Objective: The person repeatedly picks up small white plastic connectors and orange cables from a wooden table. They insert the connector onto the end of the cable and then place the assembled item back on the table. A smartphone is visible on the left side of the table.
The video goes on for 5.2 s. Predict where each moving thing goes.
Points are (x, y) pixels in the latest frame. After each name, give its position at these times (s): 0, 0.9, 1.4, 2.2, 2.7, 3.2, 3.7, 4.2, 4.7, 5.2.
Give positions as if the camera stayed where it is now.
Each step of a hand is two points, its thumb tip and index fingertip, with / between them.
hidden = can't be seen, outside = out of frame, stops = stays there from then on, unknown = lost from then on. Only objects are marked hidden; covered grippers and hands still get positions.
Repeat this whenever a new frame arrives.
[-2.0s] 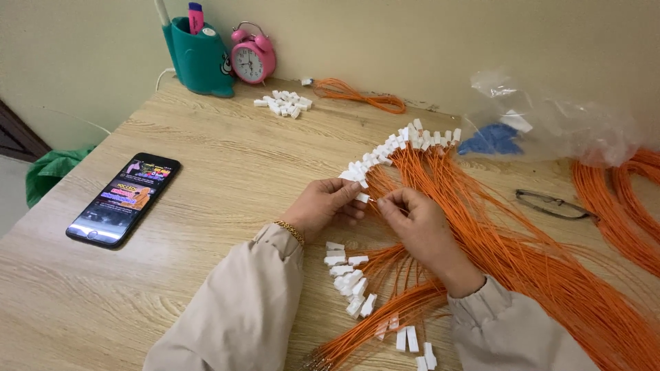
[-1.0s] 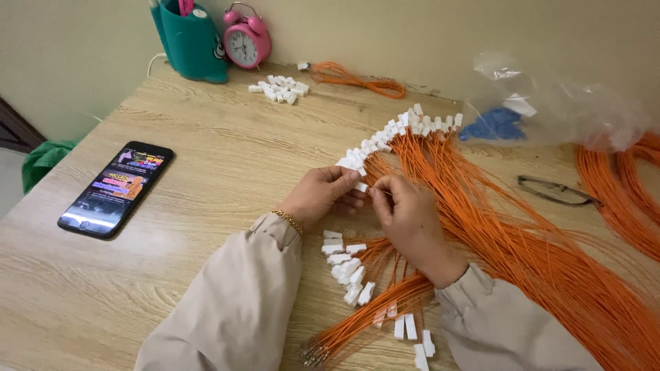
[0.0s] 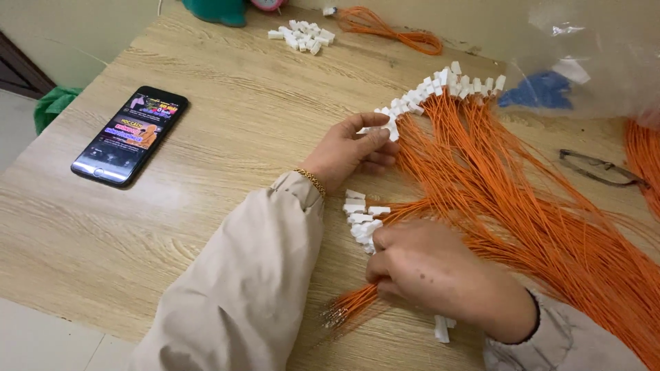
thin orange cable: hidden (408, 151) (399, 150) (399, 131) (418, 140) (468, 202) (504, 214) (492, 220) (431, 165) (402, 142)
small white plastic connector: hidden hidden hidden hidden hidden hidden hidden hidden (369, 165) (379, 142)
left hand: (386, 133)/(387, 125) (385, 146)/(392, 132) (388, 135)/(388, 135) (387, 127)/(386, 120) (373, 117)/(376, 117) (375, 153)/(378, 150) (360, 192)/(370, 183) (350, 192)/(365, 180) (362, 169)/(376, 162) (385, 151)/(388, 137)
right hand: (379, 291)/(378, 284) (423, 159)/(412, 165) (410, 157)/(403, 157) (404, 133)/(402, 127) (431, 146)/(419, 151) (486, 159)/(476, 159) (534, 169)/(518, 169) (519, 167)/(503, 166) (451, 161)/(436, 163) (414, 133)/(408, 149)

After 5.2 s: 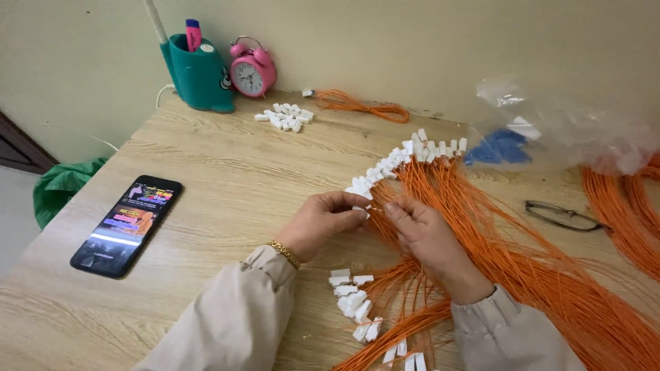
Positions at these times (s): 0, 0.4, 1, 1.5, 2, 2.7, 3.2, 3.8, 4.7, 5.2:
thin orange cable: (379, 210) (371, 215) (375, 214) (375, 220) (374, 222) (375, 223) (378, 222) (392, 227) hidden hidden
thin orange cable: hidden hidden hidden hidden hidden hidden hidden (364, 259) (374, 223) (375, 214)
left hand: (366, 219)/(368, 204) (362, 212)/(363, 213) (360, 209)/(365, 208) (356, 203)/(363, 209) (356, 202)/(363, 210) (363, 206)/(365, 213) (365, 205)/(366, 209) (358, 207)/(357, 189) (363, 217)/(367, 214) (365, 218)/(365, 209)
right hand: (389, 203)/(386, 216) (374, 215)/(370, 214) (380, 216)/(377, 215) (377, 224)/(380, 224) (380, 222)/(380, 223) (376, 223)/(375, 228) (379, 216)/(376, 222) (372, 266)/(370, 261) (382, 232)/(382, 233) (385, 213)/(374, 218)

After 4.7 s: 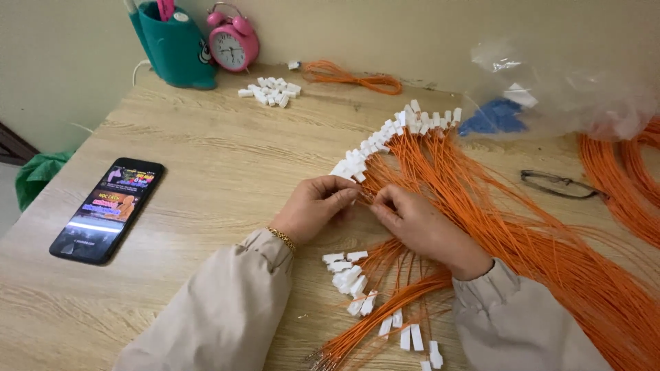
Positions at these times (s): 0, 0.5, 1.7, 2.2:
thin orange cable: (366, 200) (367, 190) stops
right hand: (374, 208)/(375, 209) (376, 188)/(365, 194) (365, 192)/(364, 184) (372, 189)/(371, 184)

